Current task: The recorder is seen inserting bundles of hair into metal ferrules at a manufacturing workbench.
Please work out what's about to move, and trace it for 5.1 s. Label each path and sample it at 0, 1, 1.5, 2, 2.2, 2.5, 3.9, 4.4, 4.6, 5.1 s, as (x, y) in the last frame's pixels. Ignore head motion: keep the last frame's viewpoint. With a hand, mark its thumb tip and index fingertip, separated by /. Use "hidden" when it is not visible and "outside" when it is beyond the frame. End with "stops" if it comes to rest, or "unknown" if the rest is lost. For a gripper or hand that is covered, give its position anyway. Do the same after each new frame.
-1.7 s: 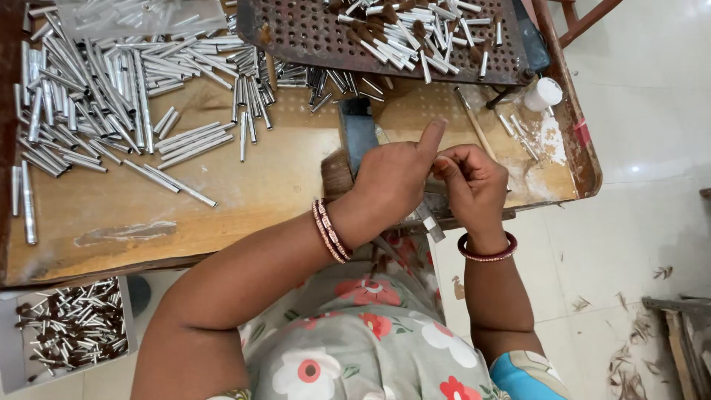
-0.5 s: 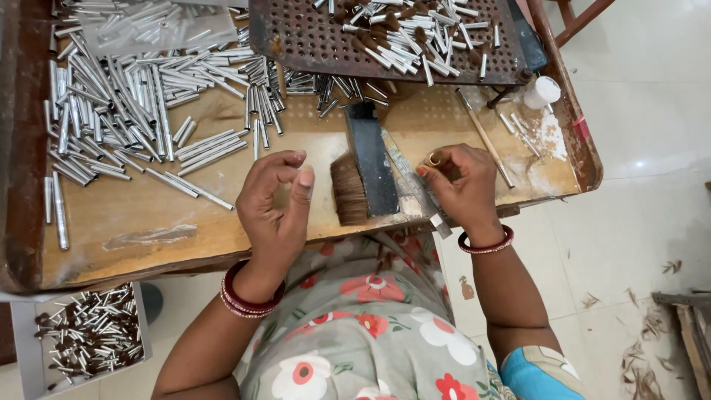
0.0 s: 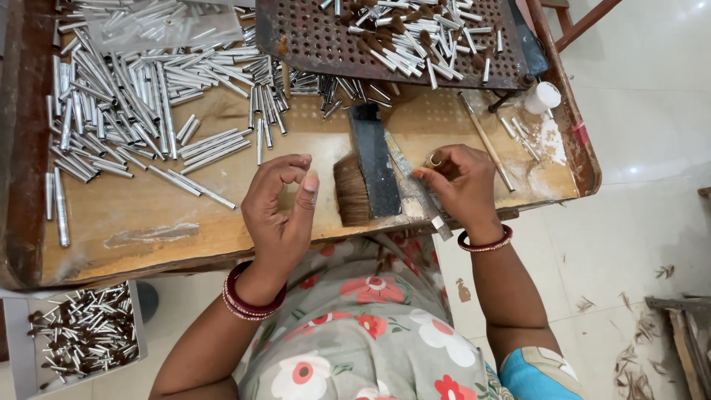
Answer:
tuft of brown hair: hidden (436, 151) (437, 197) (423, 214) (424, 214) (446, 205) (437, 211) (415, 213) (417, 224) (415, 232)
silver metal ferrule: hidden hidden hidden hidden hidden hidden hidden (383, 206) (399, 222) (398, 231)
left hand: (313, 177)/(306, 181) (313, 177)/(306, 184) (419, 202)/(418, 191) (414, 208)/(411, 219) (418, 213)/(412, 222) (196, 125)/(199, 114) (186, 110)/(167, 95) (365, 210)/(367, 194) (382, 224)/(383, 210) (380, 232)/(383, 221)
right hand: (417, 170)/(435, 164) (434, 147)/(438, 143) (462, 196)/(456, 189) (417, 218)/(425, 205) (428, 211)/(433, 210) (458, 207)/(459, 198) (441, 215)/(445, 204) (433, 216)/(429, 207) (436, 220)/(424, 213) (416, 230)/(420, 226)

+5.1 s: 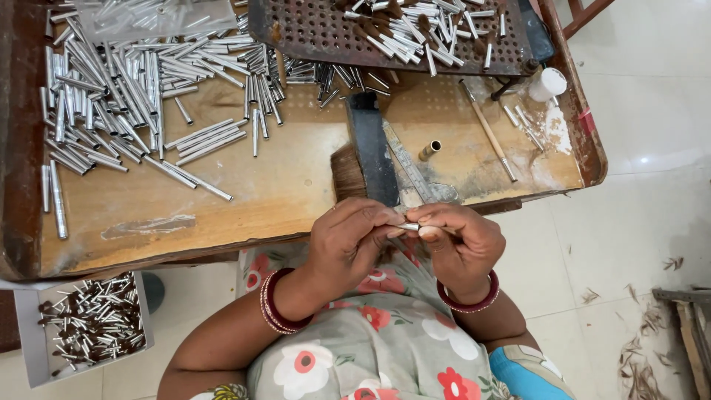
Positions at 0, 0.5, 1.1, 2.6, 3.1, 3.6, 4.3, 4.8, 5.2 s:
thin wooden-handled tool: (488, 130) (488, 130) (488, 130) (447, 168) (502, 140) stops
tuft of brown hair: (424, 228) (431, 227) (431, 234) (372, 202) hidden hidden (402, 228) (459, 232) (449, 236)
silver metal ferrule: (408, 227) (402, 225) (407, 232) (354, 193) (409, 242) (401, 250) (407, 240) (466, 242) (457, 246)
left hand: (389, 227)/(392, 216) (390, 227)/(391, 216) (399, 239)/(397, 229) (361, 201)/(359, 199) (396, 240)/(393, 228) (380, 225)/(386, 233) (408, 250)/(401, 250) (431, 285)/(422, 261) (421, 275)/(410, 257)
right hand: (425, 226)/(429, 222) (433, 249)/(451, 208) (428, 249)/(436, 208) (458, 190)/(462, 181) (406, 251)/(414, 234) (406, 262)/(412, 247) (398, 288)/(400, 275) (470, 251)/(474, 245) (465, 255)/(462, 245)

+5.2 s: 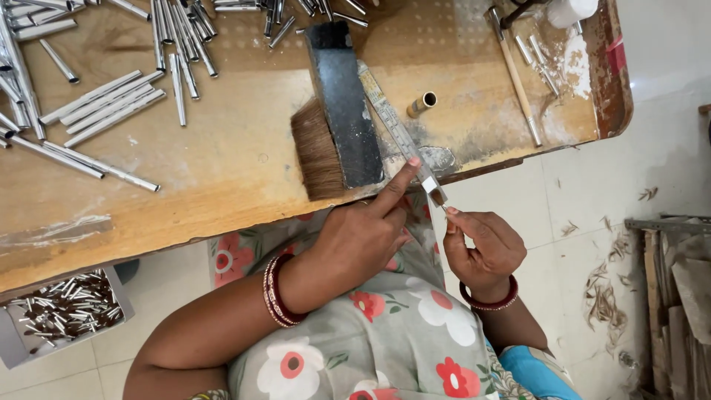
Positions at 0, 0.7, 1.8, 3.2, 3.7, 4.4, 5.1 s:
short brass tube: (421, 104) (421, 104) (421, 104) (421, 104) (421, 104) (428, 102) (435, 100)
tuft of brown hair: hidden hidden (314, 160) (409, 198) (430, 85) (432, 90) hidden
left hand: (404, 243)/(392, 224) (300, 160)/(268, 96) (312, 178)/(303, 153) (391, 195)/(386, 198) (413, 109)/(419, 13) (420, 115)/(435, 34) (266, 130)/(259, 137)
right hand: (456, 219)/(453, 210) outside (324, 154)/(330, 150) (399, 218)/(405, 169) (446, 72)/(442, 74) (416, 129)/(444, 51) (409, 101)/(430, 88)

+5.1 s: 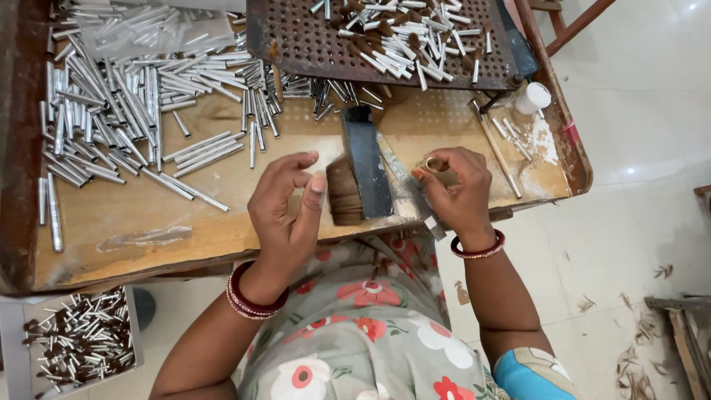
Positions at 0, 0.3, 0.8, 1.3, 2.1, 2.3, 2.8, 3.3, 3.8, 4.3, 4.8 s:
tuft of brown hair: hidden hidden hidden hidden (434, 153) (447, 188) (439, 212) (424, 216) (446, 210) (425, 225) (421, 227)
left hand: (320, 178)/(313, 184) (322, 177)/(316, 180) (325, 182)/(319, 184) (323, 181)/(317, 184) (338, 185)/(331, 181) (400, 199)/(398, 176) (420, 212)/(418, 217) (419, 218)/(414, 222) (183, 114)/(176, 106) (407, 235)/(412, 223) (387, 229)/(389, 217)
right hand: (415, 169)/(430, 160) (414, 170)/(429, 166) (414, 169)/(433, 163) (413, 166)/(437, 161) (437, 143)/(443, 147) (474, 184)/(463, 181) (453, 223)/(439, 195) (429, 214)/(433, 211) (457, 207)/(458, 195) (441, 215)/(437, 208) (438, 223)/(428, 216)

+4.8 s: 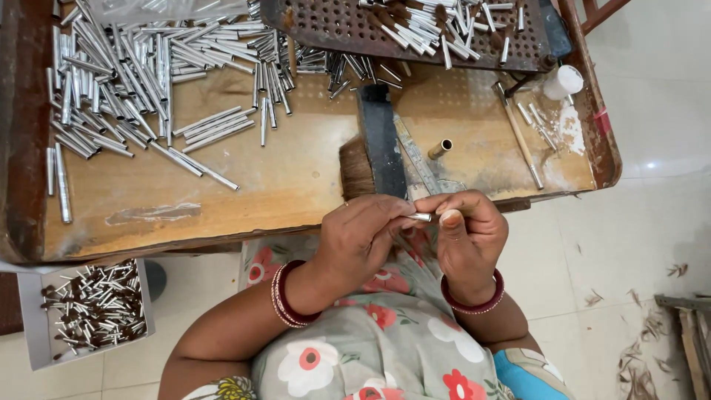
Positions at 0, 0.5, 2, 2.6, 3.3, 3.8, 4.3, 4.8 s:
thin wooden-handled tool: (519, 134) (519, 134) (506, 139) (408, 210) (489, 139) stops
tuft of brown hair: (435, 218) (431, 227) (377, 203) (374, 193) hidden hidden (404, 228) (463, 221)
silver metal ferrule: (419, 216) (415, 225) (361, 191) (358, 184) (418, 234) (413, 247) (411, 239) (469, 235)
left hand: (400, 219)/(404, 206) (393, 220)/(397, 212) (368, 199)/(366, 194) (363, 192)/(362, 191) (417, 245)/(410, 230) (395, 224)/(403, 229) (420, 253)/(413, 251) (434, 276)/(425, 237)
right hand: (454, 215)/(444, 207) (425, 231)/(430, 215) (514, 149)/(524, 148) (427, 215)/(437, 211) (419, 246)/(426, 230) (419, 258)/(426, 243) (416, 251)/(426, 245) (467, 246)/(478, 237)

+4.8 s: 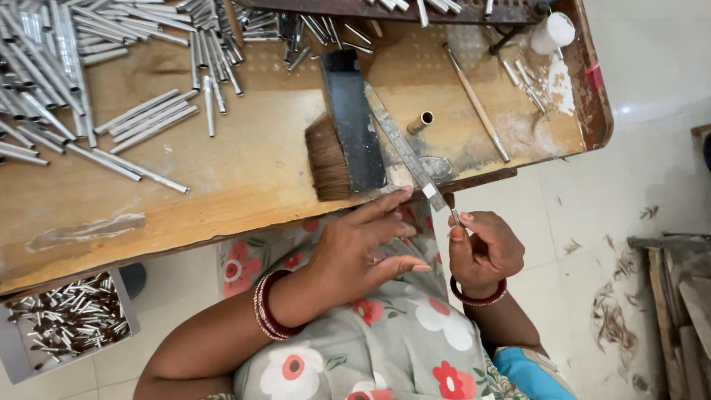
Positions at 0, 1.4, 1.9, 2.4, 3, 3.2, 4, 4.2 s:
tuft of brown hair: hidden hidden hidden (330, 179) (337, 181) (383, 203) (437, 130) (434, 134)
left hand: (419, 267)/(408, 224) (327, 166)/(308, 126) (339, 203)/(316, 129) (317, 200)/(314, 168) (337, 198)/(323, 169) (385, 201)/(375, 205) (419, 134)/(436, 74) (424, 141)/(437, 81)
right hand: (454, 228)/(465, 217) (449, 44)/(455, 26) (376, 182)/(383, 171) (340, 182)/(346, 178) (400, 178)/(410, 166) (399, 202)/(415, 197) (447, 114)/(446, 116) (448, 122)/(446, 125)

